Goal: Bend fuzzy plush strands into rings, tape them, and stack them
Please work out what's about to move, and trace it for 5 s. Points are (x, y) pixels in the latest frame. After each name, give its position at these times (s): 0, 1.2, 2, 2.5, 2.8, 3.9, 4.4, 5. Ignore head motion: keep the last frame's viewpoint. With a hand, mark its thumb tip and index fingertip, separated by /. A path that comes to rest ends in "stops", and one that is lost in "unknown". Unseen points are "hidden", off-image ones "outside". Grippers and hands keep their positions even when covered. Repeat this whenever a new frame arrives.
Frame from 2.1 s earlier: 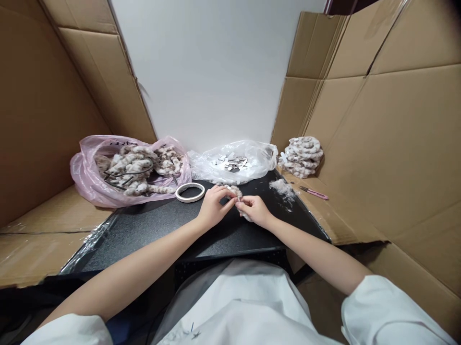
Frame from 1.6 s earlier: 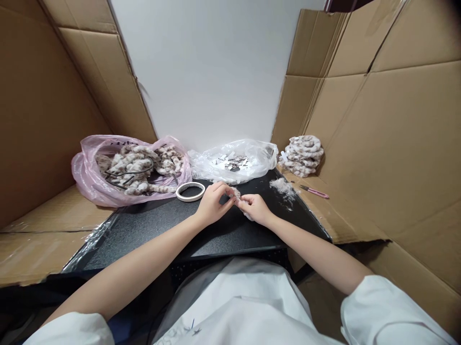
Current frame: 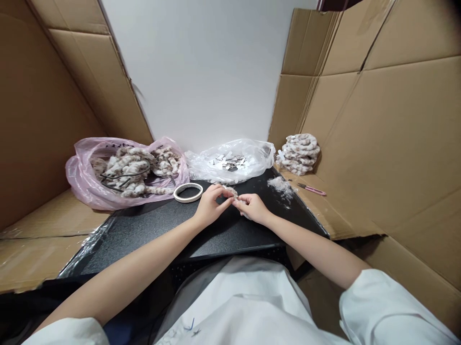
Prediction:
fuzzy white and brown plush ring: (235, 196) (237, 202) (237, 201) (237, 201) (236, 200) (235, 200) (235, 213) (235, 219)
left hand: (232, 198)/(232, 198) (233, 197)/(230, 198) (234, 197)/(231, 198) (232, 198)/(231, 198) (230, 197)/(230, 198) (233, 201)/(231, 205) (231, 198)/(229, 202) (237, 206)/(239, 201)
right hand: (232, 202)/(240, 210) (232, 199)/(238, 208) (233, 198)/(237, 207) (233, 199)/(237, 208) (232, 202)/(239, 210) (230, 206)/(240, 212) (239, 190)/(243, 206) (234, 201)/(239, 211)

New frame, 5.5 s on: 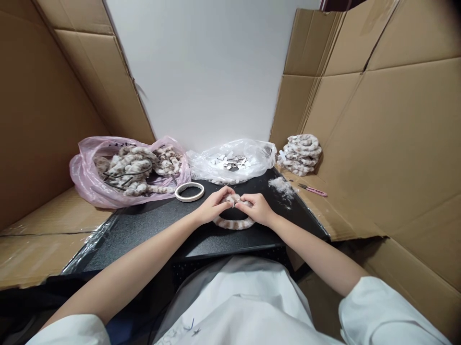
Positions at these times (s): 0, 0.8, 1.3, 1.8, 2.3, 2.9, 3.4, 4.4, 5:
fuzzy white and brown plush ring: (234, 214) (235, 213) (241, 209) (234, 217) (226, 219) (230, 223) stops
pink utility knife: (314, 190) (314, 190) (314, 190) (314, 190) (311, 189) (262, 201) (255, 203) stops
left hand: (234, 202)/(235, 198) (238, 210)/(235, 203) (240, 205)/(234, 200) (237, 197)/(237, 194) (237, 199)/(238, 194) (241, 212)/(241, 201) stops
right hand: (235, 205)/(241, 210) (238, 204)/(241, 202) (241, 191)/(241, 186) (237, 201)/(233, 194) (308, 190)/(310, 191) (262, 201)/(254, 204) (255, 206)/(247, 206) stops

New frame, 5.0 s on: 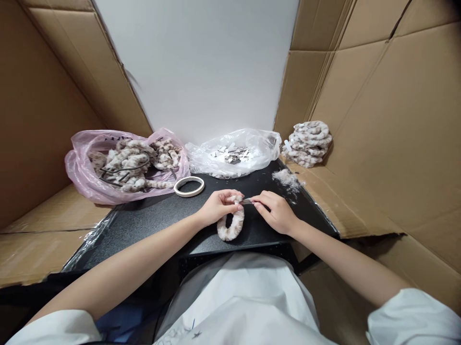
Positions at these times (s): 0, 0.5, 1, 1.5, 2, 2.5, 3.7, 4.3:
pink utility knife: (254, 201) (253, 203) (254, 203) (255, 201) (256, 202) (255, 204) (282, 182) (328, 186)
left hand: (244, 209)/(242, 199) (244, 211)/(243, 201) (245, 211)/(243, 203) (245, 209)/(245, 199) (244, 210)/(245, 201) (245, 212)/(246, 203) (243, 207)/(243, 196) (239, 201)/(242, 191)
right hand: (255, 203)/(249, 203) (253, 204)/(249, 205) (253, 204)/(250, 206) (254, 203)/(251, 203) (256, 203)/(254, 205) (254, 205)/(252, 206) (279, 182)/(275, 180) (271, 188)/(267, 177)

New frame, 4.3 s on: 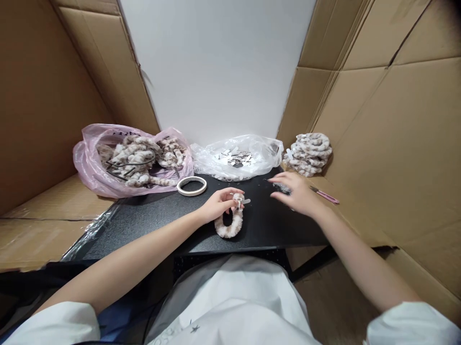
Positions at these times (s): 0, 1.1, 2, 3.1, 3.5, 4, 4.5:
fuzzy white and brown plush ring: (230, 218) (221, 219) (231, 203) (233, 199) (231, 200) stops
pink utility knife: (326, 196) (326, 196) (326, 196) (326, 196) (326, 196) (327, 194) (309, 181)
left hand: (241, 204)/(244, 195) (238, 200)/(241, 199) (233, 189)/(226, 185) (236, 192)/(240, 197) (238, 195)/(237, 198) (237, 191)/(238, 197) (235, 190)/(235, 193)
right hand: (273, 194)/(269, 183) (236, 200)/(233, 201) (255, 179)/(253, 180) (238, 189)/(238, 193) (235, 190)/(229, 190) (322, 195)/(329, 195) (305, 176)/(306, 184)

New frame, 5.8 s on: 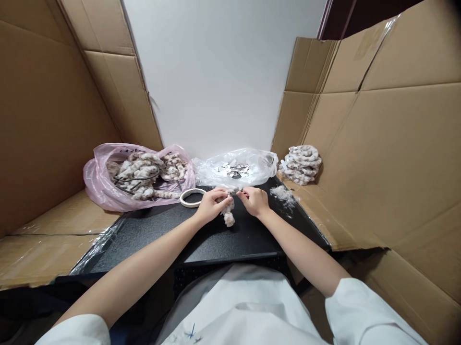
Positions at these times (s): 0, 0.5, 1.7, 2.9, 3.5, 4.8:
fuzzy white and brown plush ring: (228, 210) (227, 211) (227, 214) (225, 208) (234, 193) (248, 208)
pink utility knife: (241, 193) (237, 195) (237, 199) hidden (324, 197) (324, 197)
left hand: (232, 198)/(230, 200) (232, 197)/(227, 204) (232, 201)/(228, 206) (225, 191)/(225, 199) (231, 176)/(228, 183) (231, 189)/(236, 196)

